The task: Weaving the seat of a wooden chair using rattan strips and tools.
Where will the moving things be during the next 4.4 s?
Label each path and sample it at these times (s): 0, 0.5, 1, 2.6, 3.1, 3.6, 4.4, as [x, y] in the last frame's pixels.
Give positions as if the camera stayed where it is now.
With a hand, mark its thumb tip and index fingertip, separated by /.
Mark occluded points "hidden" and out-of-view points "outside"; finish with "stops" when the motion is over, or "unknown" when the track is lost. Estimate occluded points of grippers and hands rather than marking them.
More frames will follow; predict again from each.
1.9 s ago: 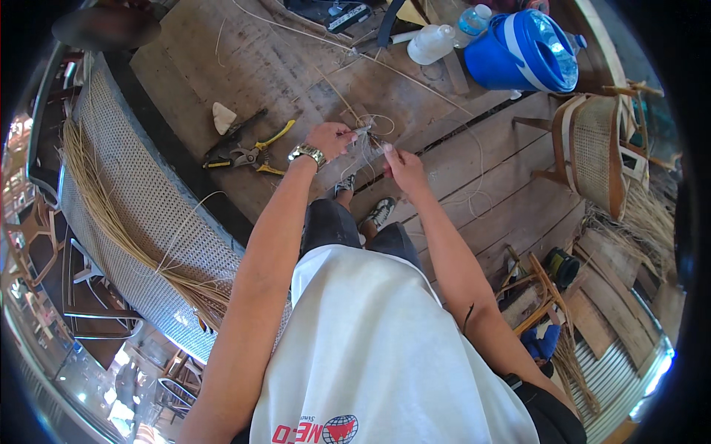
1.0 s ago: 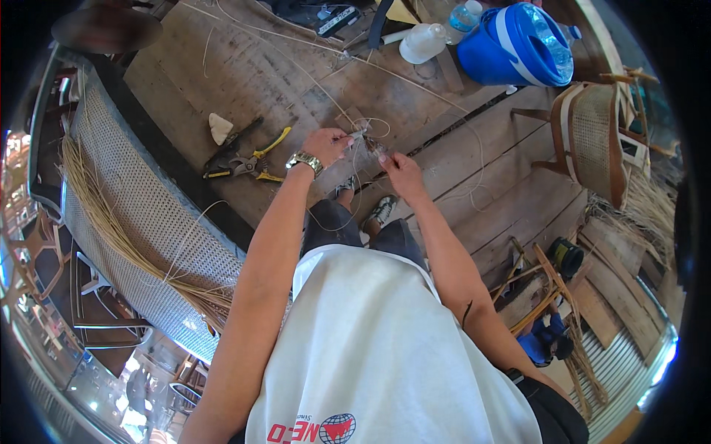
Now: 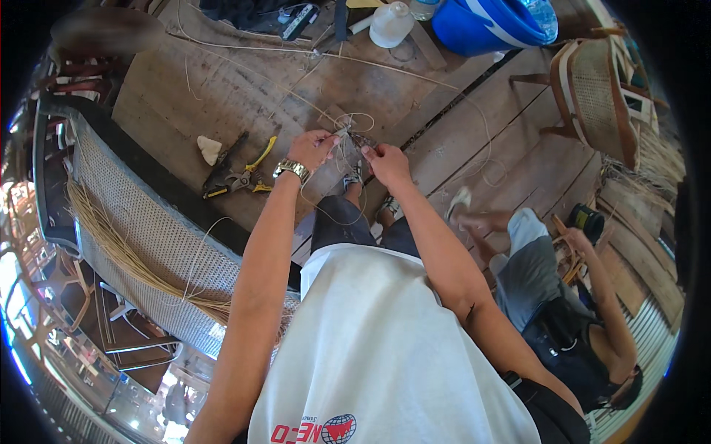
long thin rattan strip: [347, 133] [344, 131] [344, 128] [348, 126] [350, 132] [358, 134] [314, 193]
small steel knife: [339, 134] [336, 134] [339, 133] [344, 131] [342, 133] [340, 132] [287, 169]
left hand: [337, 140]/[335, 143] [334, 138]/[332, 141] [337, 138]/[334, 142] [341, 138]/[338, 141] [340, 138]/[336, 143] [338, 135]/[335, 140] [299, 135]/[295, 137]
right hand: [364, 147]/[371, 159] [373, 159]/[377, 155] [389, 170]/[399, 154] [368, 150]/[378, 152] [434, 214]/[445, 194] [393, 164]/[397, 162] [468, 296]/[468, 304]

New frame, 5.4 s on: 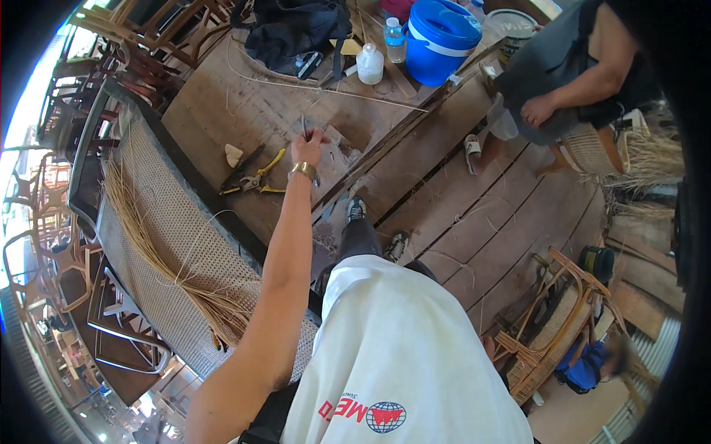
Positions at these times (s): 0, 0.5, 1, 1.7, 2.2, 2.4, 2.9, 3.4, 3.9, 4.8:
long thin rattan strip: [322, 183] [458, 207] [453, 230] [394, 220] [341, 203] [326, 185] [387, 204] [388, 193] [390, 145] [388, 157]
small steel knife: [307, 138] [410, 210] [248, 192] hidden hidden hidden hidden [304, 127] [357, 109] [364, 157]
left hand: [319, 130]/[321, 134] [426, 216]/[425, 207] [299, 201]/[294, 202] [294, 187]/[287, 184] [246, 176]/[240, 173] [288, 179]/[283, 173] [358, 189]/[352, 181] [334, 135]/[333, 141] [383, 119]/[380, 125] [387, 165]/[390, 165]
right hand: [480, 336]/[478, 337] [440, 218]/[440, 218] [591, 267]/[591, 271] [488, 261]/[488, 259] [549, 291]/[550, 293] [516, 270]/[526, 258] [417, 223]/[417, 230] [419, 229]/[415, 229] [391, 160]/[387, 159] [391, 176]/[390, 178]

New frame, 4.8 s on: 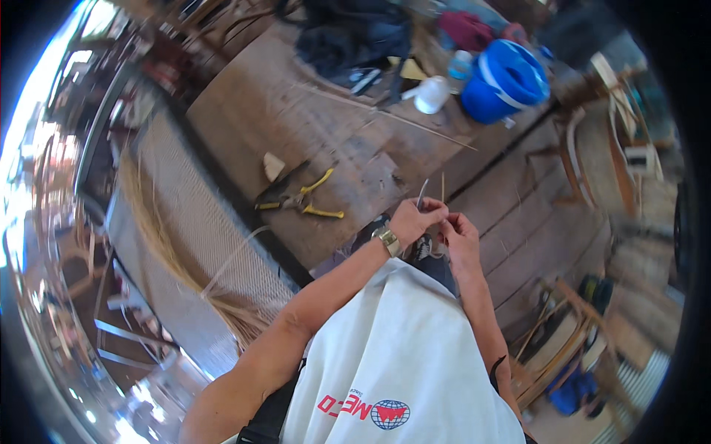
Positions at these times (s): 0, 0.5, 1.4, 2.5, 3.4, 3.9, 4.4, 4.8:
long thin rattan strip: [443, 200] [318, 261] [309, 224] [300, 223] [313, 231] [492, 221] [511, 228] [469, 241]
small steel knife: [421, 198] [339, 292] [318, 258] [301, 252] [288, 241] [273, 161] [499, 230] [351, 232]
yellow-handled snips: [306, 201] [306, 201] [349, 232] [338, 234] [331, 165] stops
left hand: [444, 210]/[444, 208] [335, 268]/[340, 266] [322, 235]/[326, 239] [309, 234]/[314, 237] [308, 228]/[308, 228] [279, 128]/[276, 133] [510, 240]/[506, 216] [373, 241]/[362, 247]
right hand: [442, 218]/[440, 219] [339, 222]/[336, 182] [364, 238]/[360, 234] [352, 241]/[346, 240] [323, 230]/[323, 235] [580, 280]/[580, 282] [498, 250]/[497, 244] [541, 245]/[539, 243]

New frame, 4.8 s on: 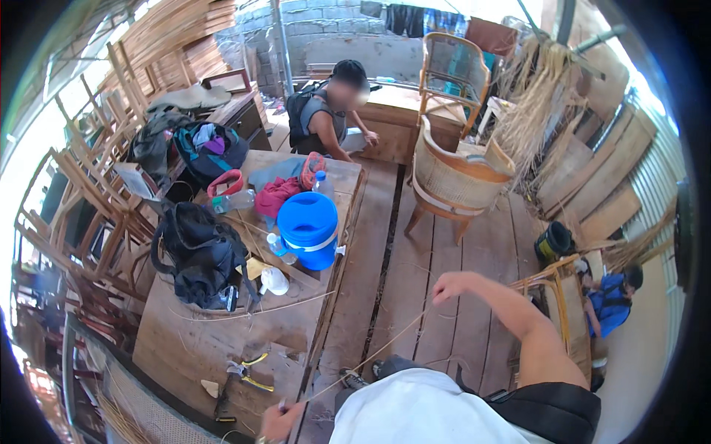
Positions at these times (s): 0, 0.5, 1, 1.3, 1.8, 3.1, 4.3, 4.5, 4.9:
long thin rattan strip: [369, 359] [361, 355] [413, 325] [430, 299] [448, 312] [436, 305] outside [412, 440] [407, 416]
small steel knife: [281, 410] [332, 381] [397, 394] [399, 404] [402, 419] [436, 324] outside [459, 431] [442, 412]
left hand: [299, 407]/[297, 414] [344, 380]/[331, 380] [409, 376]/[406, 389] [406, 377]/[406, 391] [411, 406]/[414, 416] [441, 306]/[441, 305] outside [444, 425]/[443, 424] [438, 402]/[438, 398]
right hand: [435, 304]/[436, 302] [368, 350]/[366, 347] [422, 279]/[419, 278] [450, 233]/[446, 230] [471, 225]/[469, 222] [422, 259]/[419, 260] [339, 375]/[322, 350] [292, 393]/[271, 365] [260, 387]/[243, 364]

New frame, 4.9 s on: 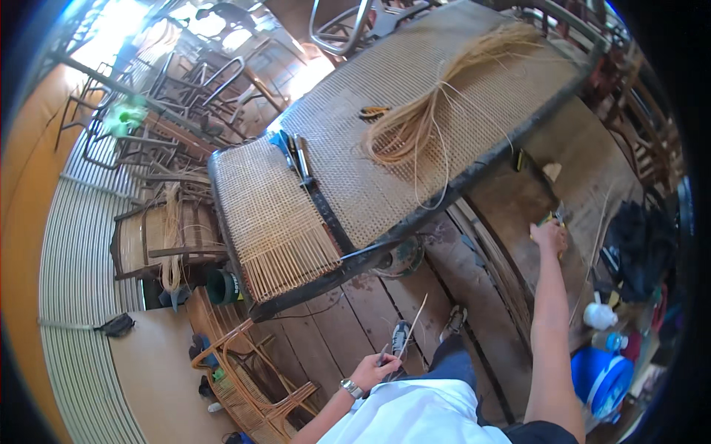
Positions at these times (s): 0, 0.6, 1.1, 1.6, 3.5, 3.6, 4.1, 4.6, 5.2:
long thin rattan strip: [411, 329] [445, 291] [444, 339] [425, 320] [435, 361] [429, 368] [314, 335] [310, 304] [302, 292]
small steel knife: [382, 356] [404, 312] [402, 340] [394, 326] hidden [351, 284] [282, 329] [302, 303] [289, 297]
yellow-handled snips: [554, 221] [499, 322] [444, 377] [483, 362] [576, 303] [576, 303] [576, 303] [576, 303] hidden
left hand: [397, 364]/[397, 364] [419, 325]/[419, 324] [412, 356]/[410, 354] [404, 339]/[403, 337] [375, 249]/[388, 242] [371, 280]/[371, 274] [298, 321]/[298, 319] [307, 303]/[314, 308] [293, 292]/[305, 294]
right hand: [534, 225]/[559, 226] [486, 337]/[493, 322] [432, 383]/[444, 361] [470, 362]/[492, 353] outside outside [386, 331]/[393, 316] [278, 196]/[277, 178] [280, 131]/[282, 123]

